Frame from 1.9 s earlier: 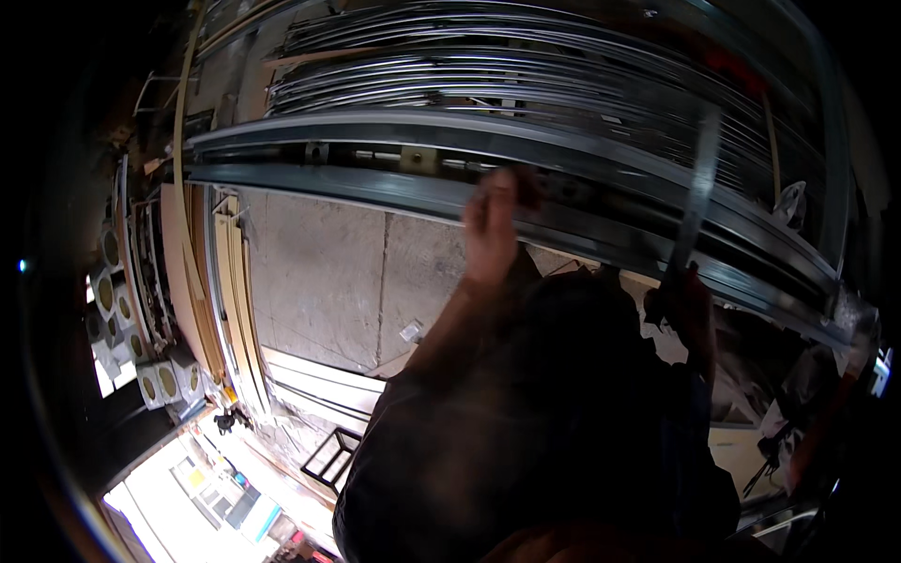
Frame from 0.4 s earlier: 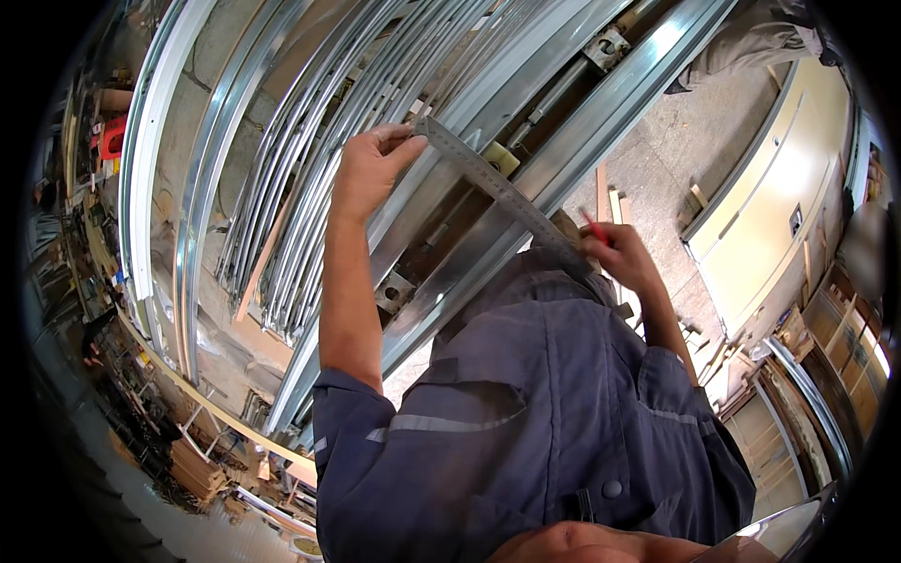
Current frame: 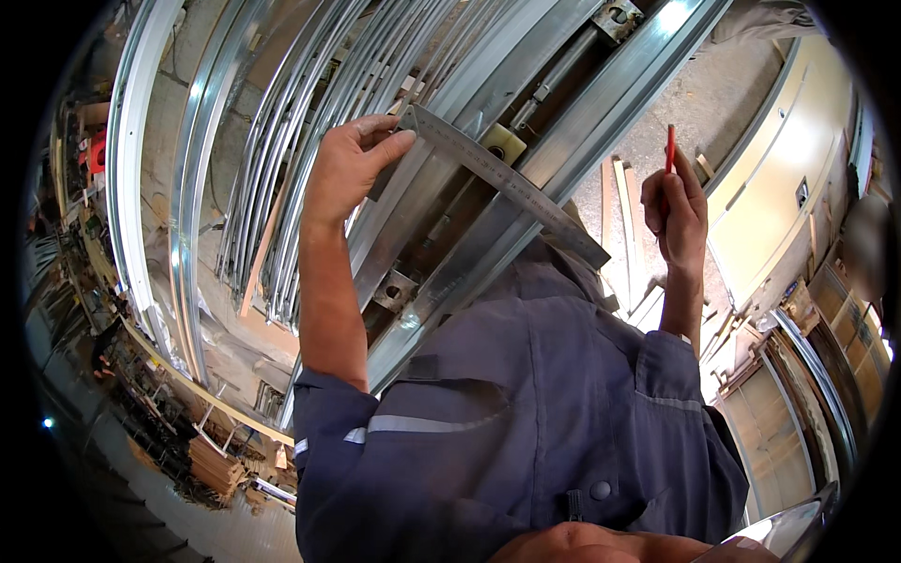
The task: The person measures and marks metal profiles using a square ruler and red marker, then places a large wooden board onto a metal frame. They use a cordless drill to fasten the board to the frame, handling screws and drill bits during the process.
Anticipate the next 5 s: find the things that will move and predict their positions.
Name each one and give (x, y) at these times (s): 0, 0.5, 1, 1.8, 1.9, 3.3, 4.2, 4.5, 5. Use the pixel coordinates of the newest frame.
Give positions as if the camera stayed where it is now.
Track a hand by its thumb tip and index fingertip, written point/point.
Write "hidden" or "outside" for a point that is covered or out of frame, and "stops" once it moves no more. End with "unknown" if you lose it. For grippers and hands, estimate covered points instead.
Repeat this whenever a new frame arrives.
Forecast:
red carpenter pencil: (670, 152) (652, 132) (659, 86) (637, 80) (638, 80) (687, 21) (499, 52) stops
right hand: (674, 171)/(664, 142) (662, 134)/(638, 84) (647, 79)/(622, 55) (619, 74)/(598, 63) (618, 75)/(598, 64) (688, 10)/outside (458, 73)/(455, 80) (456, 76)/(453, 80) (458, 82)/(455, 83)

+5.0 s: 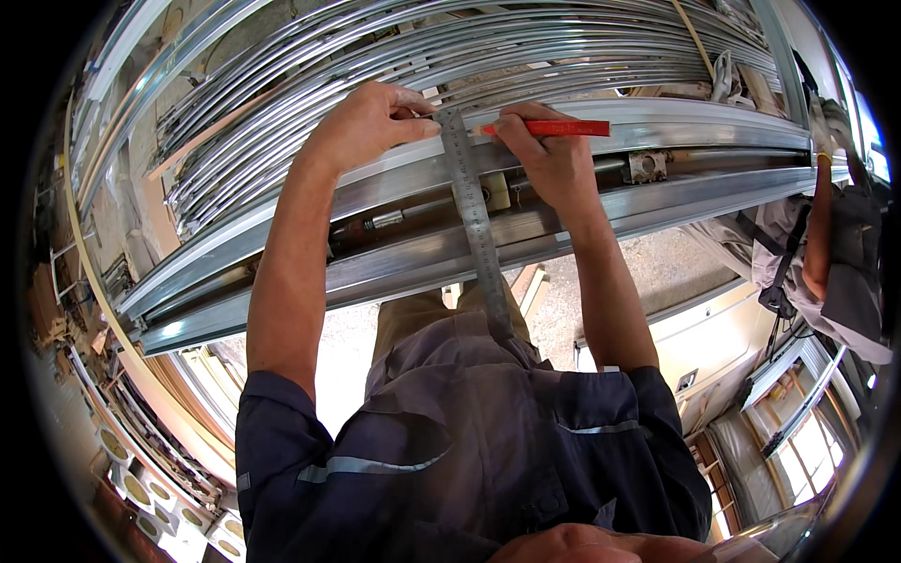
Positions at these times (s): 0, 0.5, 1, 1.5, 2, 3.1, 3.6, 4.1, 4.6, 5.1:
steel square ruler: (470, 207) (471, 206) (471, 207) (471, 207) (467, 207) (373, 55) (402, 110) (433, 53) (376, 87) (413, 73)
red carpenter pencil: (546, 128) (546, 127) (546, 126) (545, 124) (619, 173) (668, 211) (604, 220) (542, 231) (491, 246) (595, 258)
left hand: (433, 133)/(427, 112) (433, 132)/(427, 115) (429, 132)/(427, 115) (430, 131)/(427, 115) (427, 132)/(420, 113) (275, 107)/(290, 112) (324, 54)/(330, 64) (318, 30)/(323, 41) (418, 123)/(427, 123) (442, 100)/(444, 109)
right hand: (506, 123)/(500, 122) (505, 121)/(498, 122) (505, 121)/(499, 118) (504, 120)/(499, 119) (587, 157)/(570, 161) (670, 195)/(651, 187) (569, 186)/(557, 165) (512, 193)/(515, 192) (470, 209)/(471, 198) (585, 227)/(589, 210)

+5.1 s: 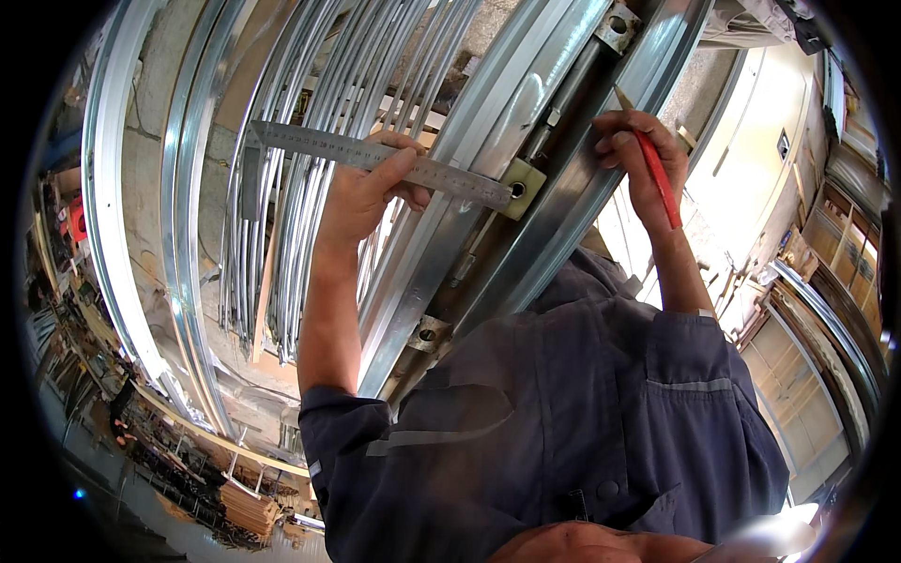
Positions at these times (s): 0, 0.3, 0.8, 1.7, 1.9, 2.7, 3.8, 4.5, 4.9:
steel square ruler: (359, 153) (356, 151) (364, 139) stops
left hand: (405, 150)/(414, 148) (411, 148)/(418, 147) (417, 143)/(421, 140) (422, 143)/(424, 139) (421, 142)/(424, 139) (425, 145)/(428, 140) (425, 142)/(429, 140) stops

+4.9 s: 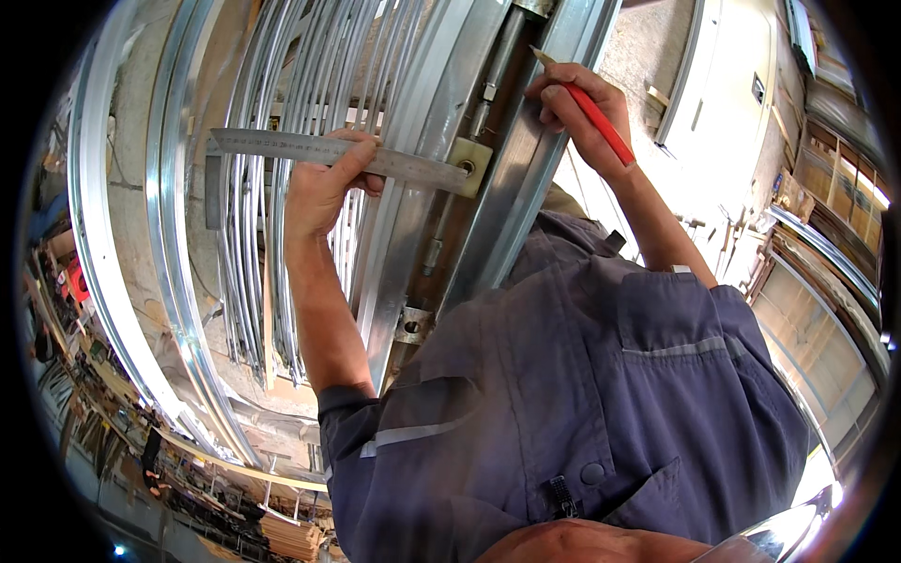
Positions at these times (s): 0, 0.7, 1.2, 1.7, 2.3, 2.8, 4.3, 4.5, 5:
steel square ruler: (318, 149) (316, 147) (315, 145) (315, 142) (318, 142) (306, 253) (318, 300) (316, 301) (310, 265)
red carpenter pencil: (587, 107) (597, 106) (599, 105) (601, 104) (540, 41) (399, 32) (386, 52) (379, 46) (404, 14)
left hand: (367, 143)/(371, 141) (376, 143)/(382, 143) (379, 143)/(382, 142) (380, 144)/(383, 141) (380, 145)/(384, 142) (375, 226)/(382, 225) (379, 240)/(378, 235) (377, 243)/(378, 237) (368, 238)/(377, 231)
right hand: (551, 91)/(536, 77) (561, 91)/(546, 80) (565, 90)/(551, 80) (569, 88)/(552, 76) (488, 43)/(472, 26) (378, 90)/(397, 96) (381, 108)/(408, 110) (372, 94)/(399, 100) (378, 40)/(395, 56)

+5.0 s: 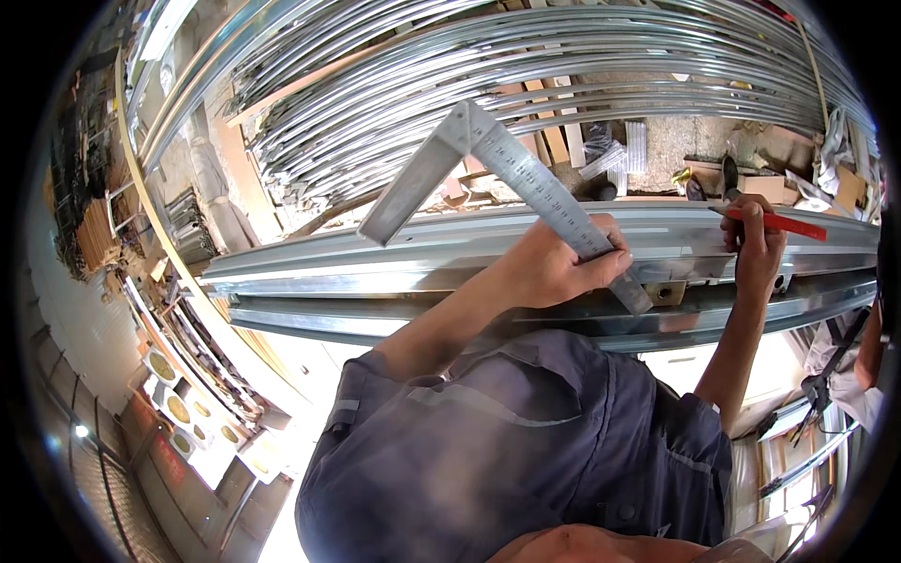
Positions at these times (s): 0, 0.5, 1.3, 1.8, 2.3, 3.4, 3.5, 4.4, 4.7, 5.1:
steel square ruler: (532, 180) (536, 176) (619, 257) (674, 343) (680, 355) outside outside outside outside outside
red carpenter pencil: (771, 221) (760, 271) (691, 357) (695, 384) (697, 391) (735, 341) (729, 323) (725, 300) (720, 300) (753, 329)
left hand: (621, 264)/(619, 261) (631, 251)/(625, 248) (647, 329)/(644, 315) (585, 275)/(583, 229) (597, 283)/(587, 297) outside outside outside outside (482, 422)/(519, 408)
right hand: (750, 198)/(732, 203) (739, 230)/(732, 204) (678, 316)/(682, 311) (691, 348)/(696, 346) (696, 359)/(702, 349) (735, 293)/(743, 284) (728, 271)/(739, 264) (725, 260)/(738, 255) (716, 263)/(735, 248) (751, 279)/(751, 244)

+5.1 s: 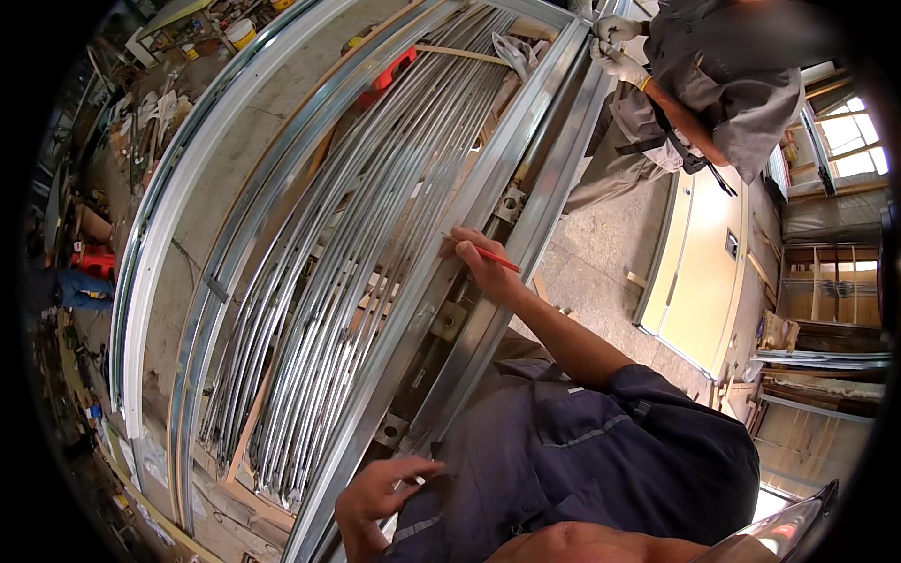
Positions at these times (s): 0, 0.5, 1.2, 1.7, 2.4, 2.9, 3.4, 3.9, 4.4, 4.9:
red carpenter pencil: (487, 255) (484, 316) (559, 305) hidden hidden hidden hidden outside hidden hidden
left hand: (419, 484)/(434, 460) (467, 559)/(466, 517) (544, 523)/(546, 487) (533, 505)/(523, 496) (569, 512)/(555, 490) outside/(548, 560) outside outside outside outside
right hand: (458, 245)/(449, 232) (465, 315)/(445, 301) (533, 306)/(500, 244) (603, 500)/(585, 496) (602, 503)/(592, 521) outside outside (445, 474)/(443, 469) (398, 535)/(398, 529) outside

